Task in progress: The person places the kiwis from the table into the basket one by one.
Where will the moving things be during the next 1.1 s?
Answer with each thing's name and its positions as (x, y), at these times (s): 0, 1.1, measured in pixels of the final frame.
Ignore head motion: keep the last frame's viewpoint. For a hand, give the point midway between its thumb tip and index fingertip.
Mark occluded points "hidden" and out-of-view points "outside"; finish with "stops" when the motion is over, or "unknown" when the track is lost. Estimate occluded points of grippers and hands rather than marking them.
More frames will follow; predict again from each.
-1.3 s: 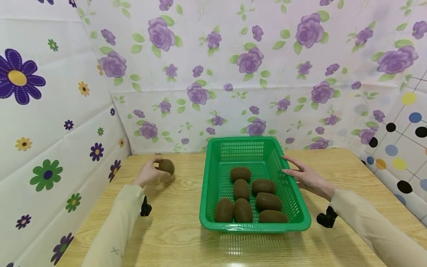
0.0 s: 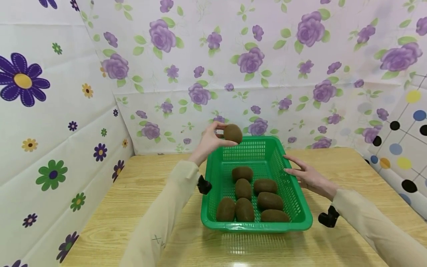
brown kiwi: (233, 134) (260, 164)
left hand: (229, 134) (256, 162)

